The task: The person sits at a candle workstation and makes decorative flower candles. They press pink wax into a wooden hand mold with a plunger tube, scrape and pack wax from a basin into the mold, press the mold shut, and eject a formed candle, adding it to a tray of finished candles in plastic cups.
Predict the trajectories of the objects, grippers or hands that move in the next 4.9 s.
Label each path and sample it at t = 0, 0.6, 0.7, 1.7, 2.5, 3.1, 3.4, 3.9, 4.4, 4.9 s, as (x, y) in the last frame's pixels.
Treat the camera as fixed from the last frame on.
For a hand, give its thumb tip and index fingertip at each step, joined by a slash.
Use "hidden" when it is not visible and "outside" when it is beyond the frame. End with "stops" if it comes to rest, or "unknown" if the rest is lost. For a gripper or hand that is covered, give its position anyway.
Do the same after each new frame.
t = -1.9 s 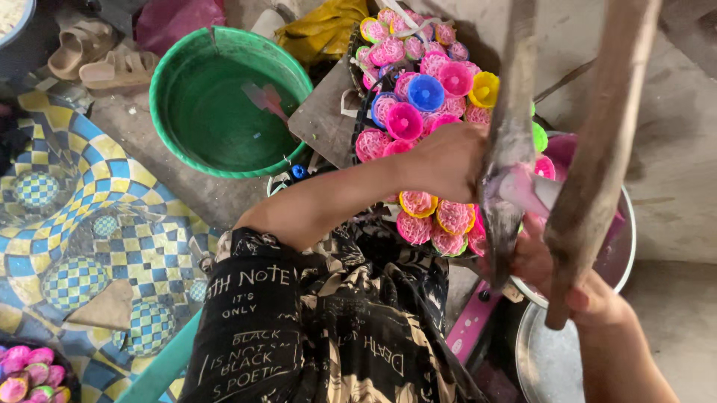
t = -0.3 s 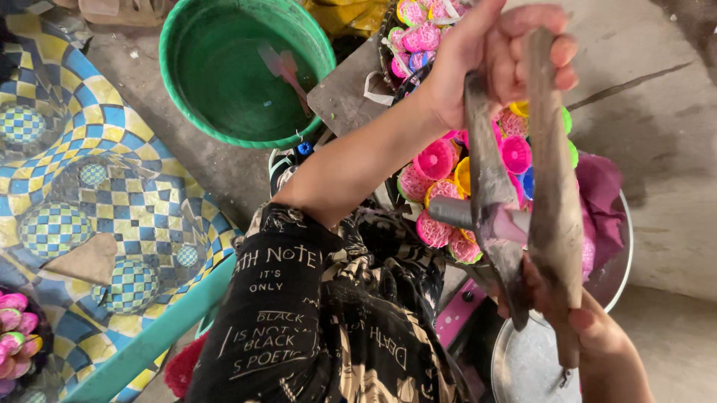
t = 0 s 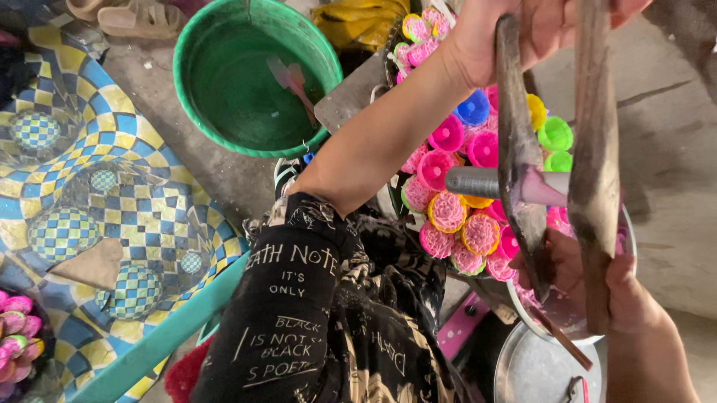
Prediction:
dark wooden mold bar with metal cylinder: (520, 182) (492, 169) (493, 158) (494, 172) (496, 187) (512, 183) (510, 171) (514, 171) (533, 175) (520, 322)
wooden plunger bar with white tube: (594, 190) (540, 164) (535, 155) (533, 168) (525, 182) (540, 177) (539, 168) (541, 175) (556, 178) (593, 312)
left hand: outside outside outside outside outside/(517, 21) outside/(538, 18) (506, 135)/(484, 132) (472, 164)/(462, 161) (519, 181)/(542, 140) (515, 310)/(520, 291)
right hand: (628, 267)/(527, 233) (579, 221)/(540, 215) (573, 213)/(541, 211) (572, 237)/(530, 230) (553, 229)/(532, 247) (562, 229)/(541, 238) (555, 227)/(531, 242) (546, 230)/(521, 238) (551, 240)/(520, 243) (582, 278)/(647, 257)

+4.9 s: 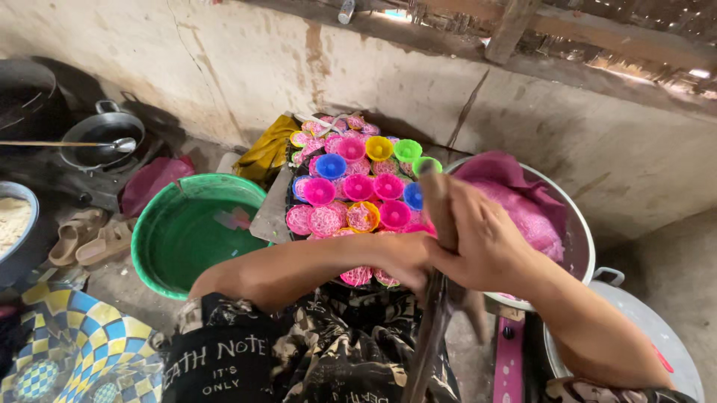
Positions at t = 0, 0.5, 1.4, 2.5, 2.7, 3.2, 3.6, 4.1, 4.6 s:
dark wooden mold bar with metal cylinder: (437, 297) (404, 233) (322, 130) (400, 132) (394, 138) (396, 142) (396, 143) (397, 150) (502, 210)
wooden plunger bar with white tube: (454, 252) (606, 258) (416, 155) (479, 180) (477, 184) (480, 188) (480, 189) (483, 193) (516, 234)
brown wooden spatula: (535, 298) (535, 298) (617, 308) (588, 291) (573, 294) (560, 304) (583, 296) (558, 303) (637, 269)
left hand: (445, 292)/(445, 275) (398, 245)/(410, 211) (348, 134)/(344, 127) (425, 156)/(420, 142) (422, 164)/(418, 150) (426, 169)/(419, 154) (426, 170)/(420, 155) (431, 179)/(426, 162) (493, 224)/(492, 206)
right hand: (434, 233)/(447, 193) (630, 238)/(681, 202) (589, 297)/(591, 303) (566, 288)/(566, 293) (551, 295)/(546, 300) (540, 298)/(540, 302) (557, 298)/(559, 303) (535, 303)/(539, 305) (631, 274)/(605, 274)

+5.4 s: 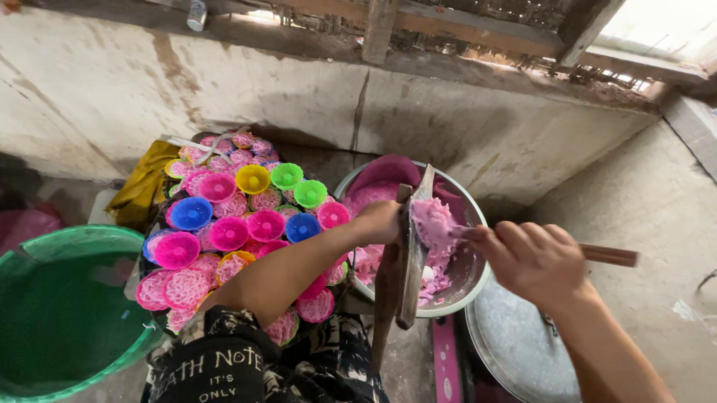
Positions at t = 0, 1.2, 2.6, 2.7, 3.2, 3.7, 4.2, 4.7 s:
dark wooden mold bar with metal cylinder: (413, 229) (396, 207) (404, 219) (413, 230) (400, 226) (397, 198) (403, 206) (393, 201)
wooden plunger bar with white tube: (388, 274) (375, 262) (380, 269) (381, 272) (370, 276) (385, 252) (389, 261) (385, 274)
brown wooden spatula: (527, 243) (582, 225) (537, 243) (532, 240) (511, 247) (471, 255) (468, 248) (472, 247)
left hand: (406, 233)/(406, 220) (391, 224)/(388, 207) (396, 227)/(392, 216) (400, 236)/(397, 224) (387, 224)/(388, 220) (396, 217)/(393, 194) (399, 219)/(396, 206) (392, 212)/(390, 205)
right hand: (482, 238)/(488, 232) (523, 217)/(540, 215) (506, 239)/(514, 233) (500, 237)/(515, 236) (468, 243)/(467, 236) (466, 255)/(471, 250) (461, 251)/(468, 246) (459, 255)/(466, 251)

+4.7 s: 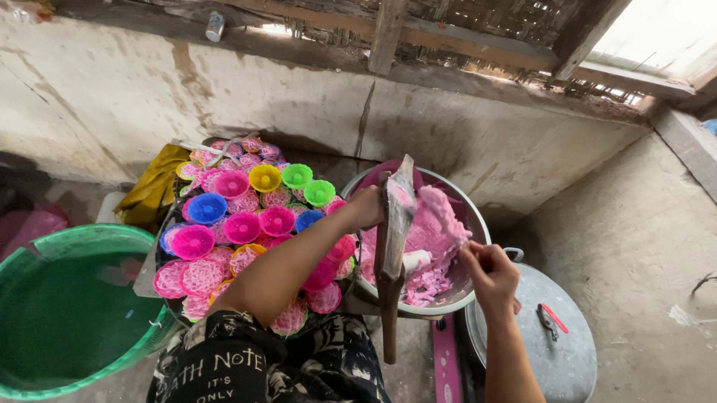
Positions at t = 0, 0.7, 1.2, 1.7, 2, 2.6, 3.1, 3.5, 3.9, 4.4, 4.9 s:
dark wooden mold bar with metal cylinder: (397, 204) (315, 184) (266, 241) (290, 245) (281, 228) (284, 228) (301, 236) (280, 243) (282, 246) (340, 232) (332, 229)
wooden plunger bar with white tube: (389, 274) (382, 271) (353, 215) (313, 246) (345, 204) (322, 197) (331, 210) (309, 223) (318, 216) (371, 210) (353, 208)
brown wooden spatula: (473, 249) hidden hidden hidden (422, 304) stops
left hand: (395, 214)/(393, 207) (353, 217)/(360, 196) (271, 261)/(272, 227) (282, 263)/(274, 248) (255, 252)/(273, 178) (179, 121)/(219, 99) (180, 144)/(203, 135) (155, 147)/(185, 145) (166, 126)/(221, 112) (225, 121)/(266, 110) (211, 125)/(245, 125)
right hand: (460, 255)/(467, 251) (439, 259)/(370, 264) (331, 266)/(370, 166) (302, 298)/(303, 216) (374, 290)/(332, 251) (388, 244)/(358, 247) (412, 258)/(393, 245) (388, 276)/(375, 271) (394, 266)/(360, 280) (433, 240)/(412, 253) (423, 241)/(428, 257)

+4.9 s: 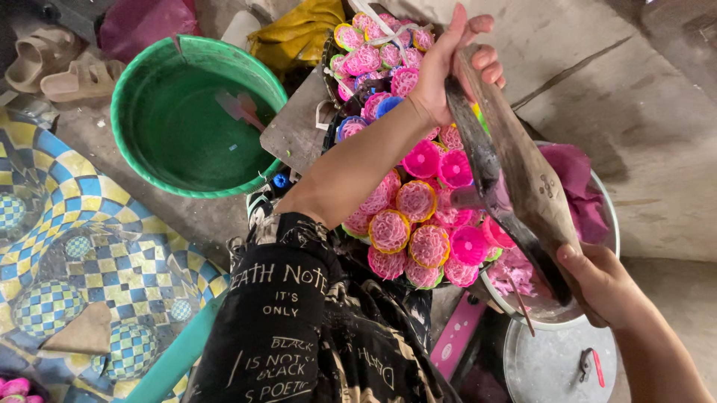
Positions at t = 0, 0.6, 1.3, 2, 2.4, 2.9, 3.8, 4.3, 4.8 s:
dark wooden mold bar with metal cylinder: (494, 195) (481, 196) (536, 234) (494, 231) (504, 237) (505, 220) (561, 234) (545, 218) (531, 206)
wooden plunger bar with white tube: (536, 188) (516, 189) (581, 237) (525, 234) (536, 241) (536, 228) (593, 238) (566, 223) (536, 205)
left hand: (457, 10)/(490, 29) (438, 10)/(471, 34) (521, 22)/(595, 42) (459, 53)/(509, 88) (480, 91)/(522, 125) (481, 206)/(473, 202) (537, 238)/(540, 225) (501, 282)/(505, 271) (507, 223)/(517, 191)
right hand: (570, 254)/(555, 266) (540, 250)/(537, 254) (610, 300)/(565, 309) (550, 283)/(530, 289) (561, 299)/(538, 287) (548, 289)/(525, 283) (596, 283)/(576, 266) (479, 227)/(453, 215) (292, 236)/(282, 230)

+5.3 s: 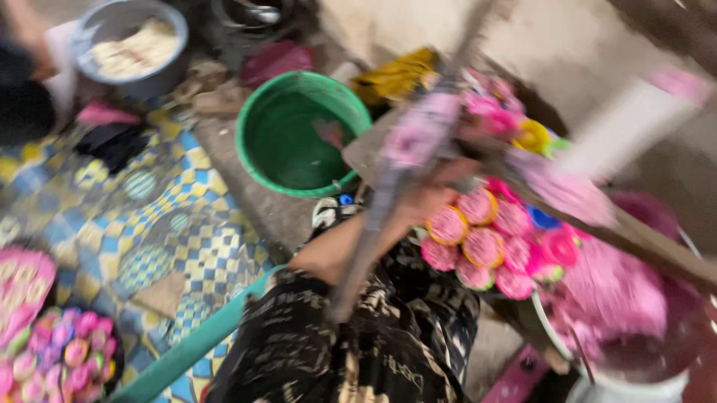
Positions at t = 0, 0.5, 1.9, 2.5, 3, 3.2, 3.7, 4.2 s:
dark wooden mold bar with metal cylinder: (414, 140) (354, 101) (365, 114) (424, 127) (479, 128) (568, 226) (644, 321) (621, 308)
wooden plunger bar with white tube: (560, 196) (421, 104) (416, 124) (471, 153) (556, 235) (558, 297) (572, 319) (551, 320)
brown wooden spatula: (580, 353) (545, 363) (614, 398) (610, 390) (643, 396) outside outside outside
left hand: (464, 180)/(473, 154) (344, 95)/(368, 86) (374, 89)/(388, 80) (425, 111)/(441, 96) (511, 186)/(518, 159) (566, 258)/(581, 236) (617, 324)/(631, 307) (601, 307)/(609, 291)
right hand: (687, 292)/(681, 286) (547, 346)/(557, 358) (610, 391)/(604, 397) (588, 381)/(589, 383) (643, 402)/(635, 396) outside outside outside

